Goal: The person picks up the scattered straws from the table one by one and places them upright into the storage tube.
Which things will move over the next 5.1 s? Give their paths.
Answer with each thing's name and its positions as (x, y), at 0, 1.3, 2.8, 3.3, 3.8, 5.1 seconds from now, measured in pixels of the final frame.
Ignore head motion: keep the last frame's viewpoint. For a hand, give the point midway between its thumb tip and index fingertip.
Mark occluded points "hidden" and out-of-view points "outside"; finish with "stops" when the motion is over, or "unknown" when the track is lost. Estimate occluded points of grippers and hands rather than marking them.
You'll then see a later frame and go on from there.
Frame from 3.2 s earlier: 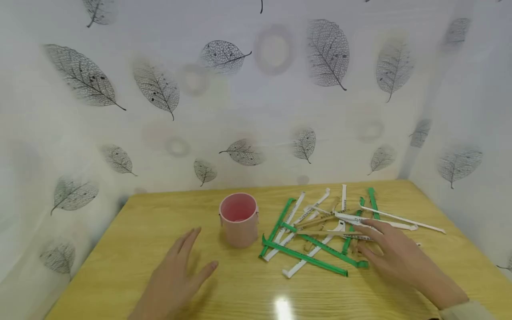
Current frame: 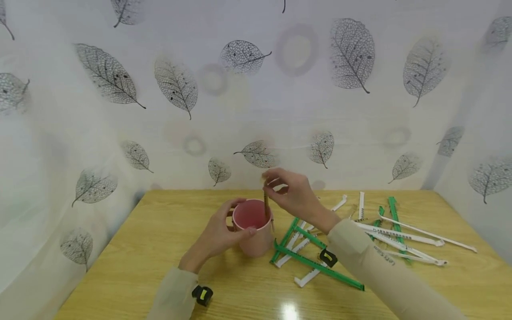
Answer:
brown wrapped straw: (266, 203) (243, 201) stops
brown wrapped straw: hidden (315, 231) (316, 187) (286, 170) (260, 178) (260, 197)
right hand: (263, 184) (317, 232) (310, 162) (288, 143) (258, 152) (261, 181)

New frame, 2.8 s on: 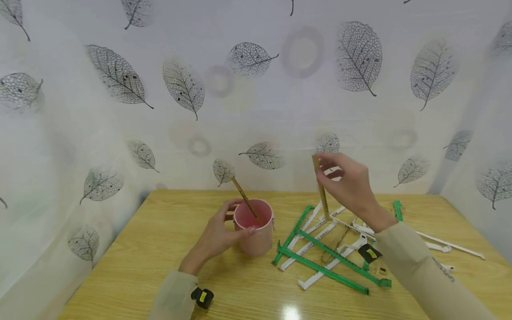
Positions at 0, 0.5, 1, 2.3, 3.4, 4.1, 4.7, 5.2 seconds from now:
brown wrapped straw: (322, 188) (292, 171) (266, 179) (265, 198) (251, 200) stops
white wrapped straw: (324, 220) (324, 220) (324, 220) (324, 220) (324, 218) (329, 212) (327, 182) (317, 172)
right hand: (316, 164) (294, 144) (264, 153) (266, 182) (340, 206) (342, 179) (337, 149) (324, 142)

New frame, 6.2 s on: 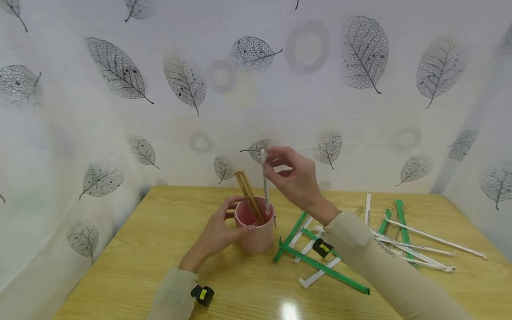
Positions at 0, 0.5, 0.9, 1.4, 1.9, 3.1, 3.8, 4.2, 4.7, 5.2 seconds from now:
white wrapped straw: (266, 184) (266, 198) (268, 196) (255, 192) stops
green wrapped straw: (310, 234) (310, 234) (310, 234) (310, 234) (308, 234) (328, 203) (301, 169) (279, 167) (269, 181) (269, 193)
right hand: (265, 160) (263, 180) (268, 177) (301, 219) (306, 239) (320, 174) (298, 145) (281, 142) (266, 156) (266, 174)

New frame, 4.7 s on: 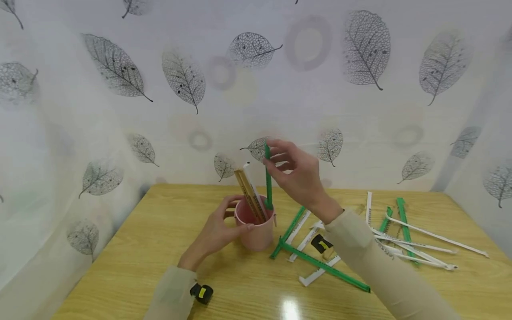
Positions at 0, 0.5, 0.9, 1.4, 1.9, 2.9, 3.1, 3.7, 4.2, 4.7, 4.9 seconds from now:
green wrapped straw: (269, 180) (269, 191) (268, 194) (261, 192) stops
green wrapped straw: (291, 228) (291, 228) (291, 228) (291, 228) (291, 228) (314, 207) (312, 199) (308, 187) (289, 173) (274, 180) (271, 188)
right hand: (266, 155) (266, 172) (264, 181) (278, 169) (300, 203) (305, 175) (305, 168) (306, 156) (295, 144) (276, 153) (271, 162)

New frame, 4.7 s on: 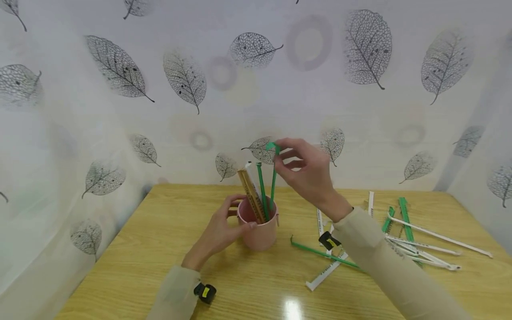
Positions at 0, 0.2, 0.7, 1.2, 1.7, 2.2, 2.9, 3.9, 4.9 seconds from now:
green wrapped straw: (274, 180) (272, 188) (270, 196) (270, 194) stops
green wrapped straw: (335, 259) (335, 259) (335, 259) (335, 259) (335, 259) (335, 259) (295, 245) (327, 218) (295, 170)
right hand: (277, 153) (272, 162) (268, 180) (269, 179) (278, 179) (299, 241) (298, 247) (311, 192) (299, 145)

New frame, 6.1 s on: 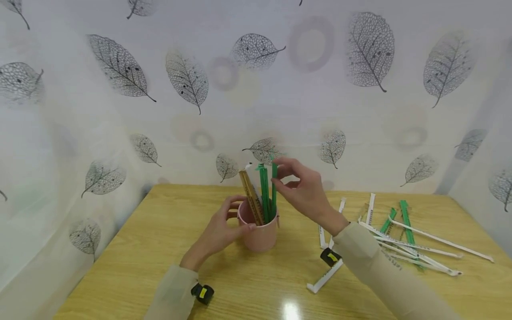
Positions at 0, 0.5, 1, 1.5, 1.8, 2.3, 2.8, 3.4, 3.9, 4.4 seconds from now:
white wrapped straw: (334, 269) (334, 269) (334, 269) (334, 269) (334, 269) (327, 281) (325, 266) (341, 228) (327, 220) (320, 202)
right hand: (273, 172) (271, 184) (280, 184) (308, 232) (318, 269) (316, 287) (311, 272) (312, 224) (319, 191) (318, 173)

